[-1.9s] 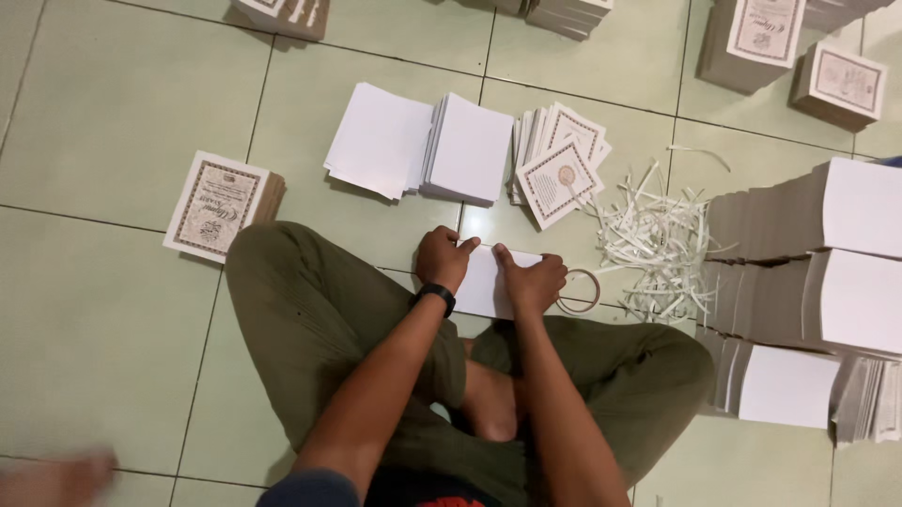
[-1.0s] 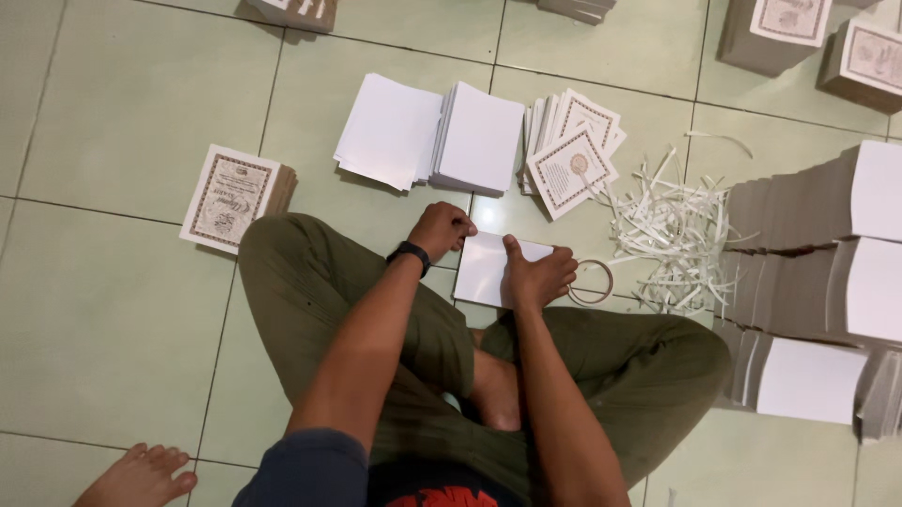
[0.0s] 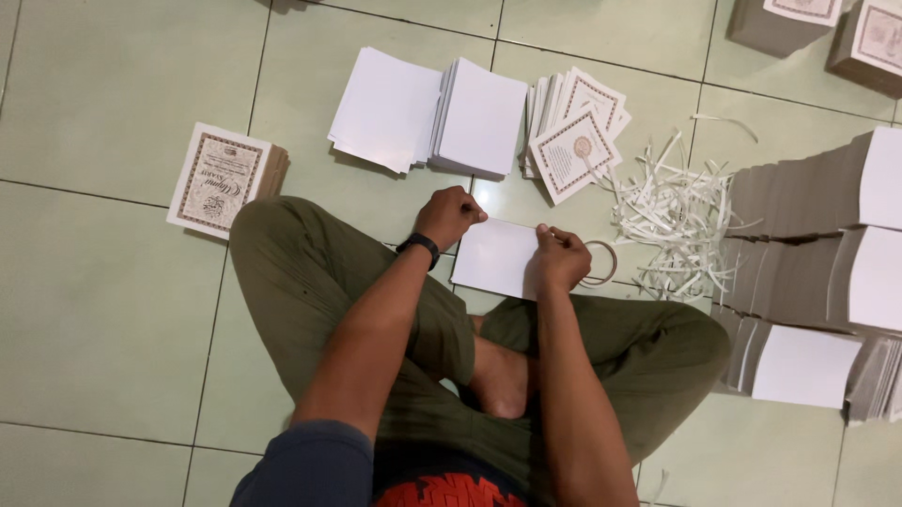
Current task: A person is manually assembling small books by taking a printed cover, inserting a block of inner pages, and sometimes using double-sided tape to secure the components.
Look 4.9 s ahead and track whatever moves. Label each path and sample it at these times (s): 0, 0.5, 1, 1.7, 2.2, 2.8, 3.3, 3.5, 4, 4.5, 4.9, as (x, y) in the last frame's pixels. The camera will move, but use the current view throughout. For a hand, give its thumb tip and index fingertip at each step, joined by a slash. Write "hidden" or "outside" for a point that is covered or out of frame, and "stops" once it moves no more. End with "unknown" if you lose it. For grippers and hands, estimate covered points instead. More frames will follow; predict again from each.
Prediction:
small book block: (500, 258) (503, 257) (528, 243) (530, 260) (526, 310) (518, 384) (523, 397) (518, 395) (513, 404) (504, 259) (498, 255)
white tape backing strip: hidden hidden hidden hidden hidden hidden hidden hidden (572, 350) (755, 257) hidden
left hand: (483, 213)/(480, 216) (466, 215)/(468, 209) (472, 192)/(491, 220) (487, 251)/(491, 243) (500, 307)/(494, 280) (526, 390)/(526, 361) (529, 407)/(523, 365) (530, 407)/(519, 363) (510, 390)/(527, 365) (477, 227)/(468, 214) (456, 228)/(447, 215)
right hand: (541, 228)/(549, 232) (548, 249)/(551, 241) (516, 274)/(518, 277) (546, 284)/(563, 264) (579, 350)/(607, 334) (558, 381)/(557, 373) (558, 397)/(559, 390) (557, 388)/(552, 385) (610, 342)/(597, 338) (759, 264)/(744, 286) (737, 261)/(728, 269)

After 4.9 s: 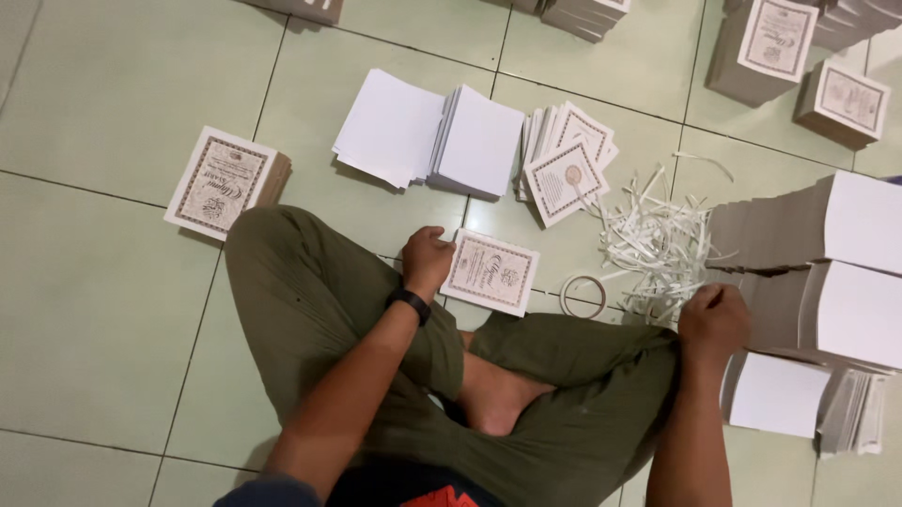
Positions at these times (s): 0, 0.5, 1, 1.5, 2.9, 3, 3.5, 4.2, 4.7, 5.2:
printed page with gold medallion: (565, 182) (567, 176) (515, 270) (503, 361) (495, 297) (494, 295) (494, 283) (498, 263) (500, 254) (501, 253)
left hand: (451, 243)/(442, 231) (456, 242)/(458, 235) (517, 288)/(504, 228) (485, 315)/(490, 321) (476, 271)/(467, 272) (477, 271)/(466, 271) (462, 260)/(460, 262) (458, 255)/(453, 250) (460, 249)/(457, 246) (460, 247)/(457, 245)
right hand: (716, 288)/(707, 296) (551, 219)/(554, 201) (511, 308)/(517, 315) (547, 347)/(569, 321) (523, 287)/(535, 268) (521, 286)/(533, 267) (531, 276)/(542, 270) (535, 275)/(543, 267) stops

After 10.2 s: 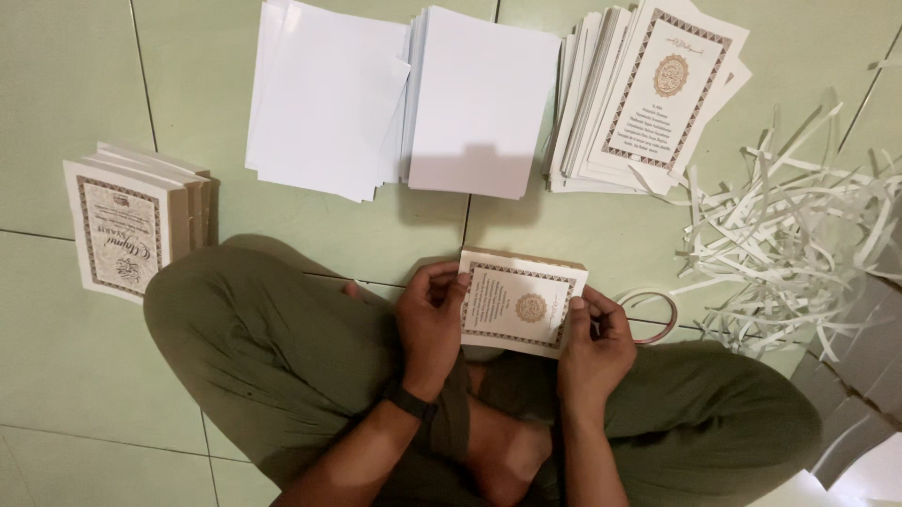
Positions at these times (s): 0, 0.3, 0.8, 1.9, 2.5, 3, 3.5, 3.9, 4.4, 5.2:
printed page with gold medallion: (519, 306) (518, 304) (519, 293) (514, 305) (524, 288) (520, 314) stops
roll of double-sided tape: (645, 317) (645, 317) (645, 317) (645, 317) (645, 317) (645, 317) (651, 313) (598, 379) (522, 459) outside
left hand: (464, 275)/(459, 266) (463, 274)/(460, 263) (462, 266)/(447, 252) (474, 274)/(459, 268) (474, 293)/(462, 274) (471, 363)/(449, 291) (492, 318)/(515, 307) (529, 387)/(531, 336) (500, 495)/(507, 471) outside
right hand: (576, 299)/(586, 290) (576, 299)/(585, 290) (579, 299)/(597, 289) (564, 267)/(595, 266) (553, 330)/(586, 311) (541, 352)/(583, 322) (633, 336)/(641, 330) (614, 425)/(620, 410) (525, 479)/(542, 469) outside

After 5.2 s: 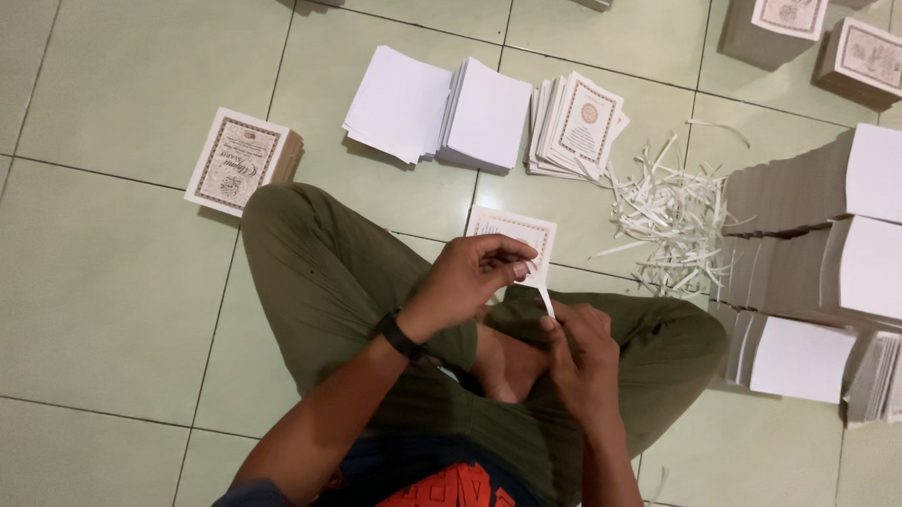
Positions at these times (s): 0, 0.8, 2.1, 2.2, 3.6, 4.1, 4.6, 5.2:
roll of double-sided tape: (551, 313) (557, 295) (573, 242) (572, 246) (571, 254) stops
left hand: (527, 270)/(536, 257) (525, 270)/(526, 264) (478, 205)/(478, 205) (475, 207)/(475, 205) (473, 208)/(473, 208) (473, 204)/(474, 204) (474, 206)/(474, 206) (471, 207)/(458, 198)
right hand: (548, 322)/(539, 304) (548, 323)/(545, 311) (561, 228)/(557, 230) stops

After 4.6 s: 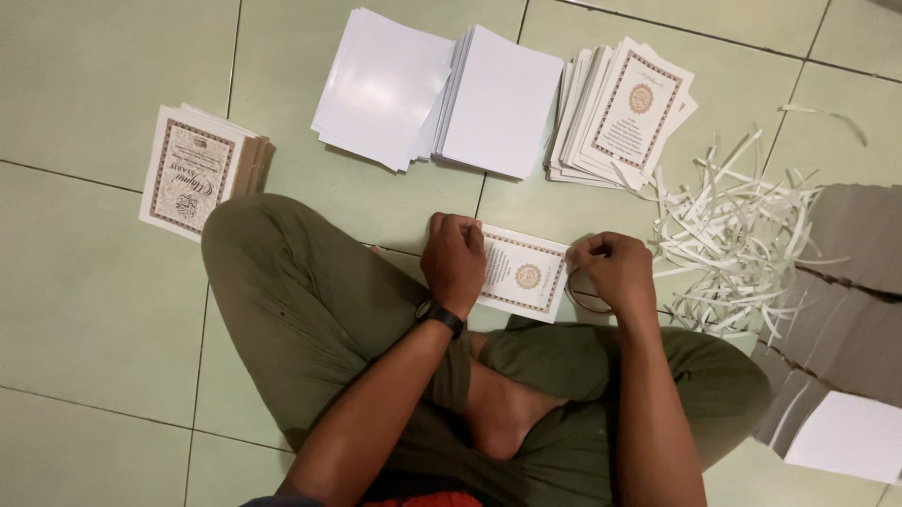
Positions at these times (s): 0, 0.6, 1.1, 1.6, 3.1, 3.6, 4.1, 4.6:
roll of double-sided tape: (591, 287) (590, 287) (591, 289) (592, 286) (591, 280) (592, 311) (594, 320) (594, 329)
left hand: (473, 229)/(473, 228) (471, 225)/(457, 212) (550, 250)/(546, 235) (560, 250)/(564, 245) (571, 254)/(569, 257) (605, 364)/(579, 329) (579, 372)/(576, 360) (582, 398)/(583, 386)
right hand: (576, 251)/(578, 256) (576, 254)/(581, 256) (585, 258)/(586, 260) (589, 259)/(587, 260) (588, 251)/(589, 243) (638, 318)/(641, 316) (615, 338)/(614, 332) (618, 337)/(620, 332)

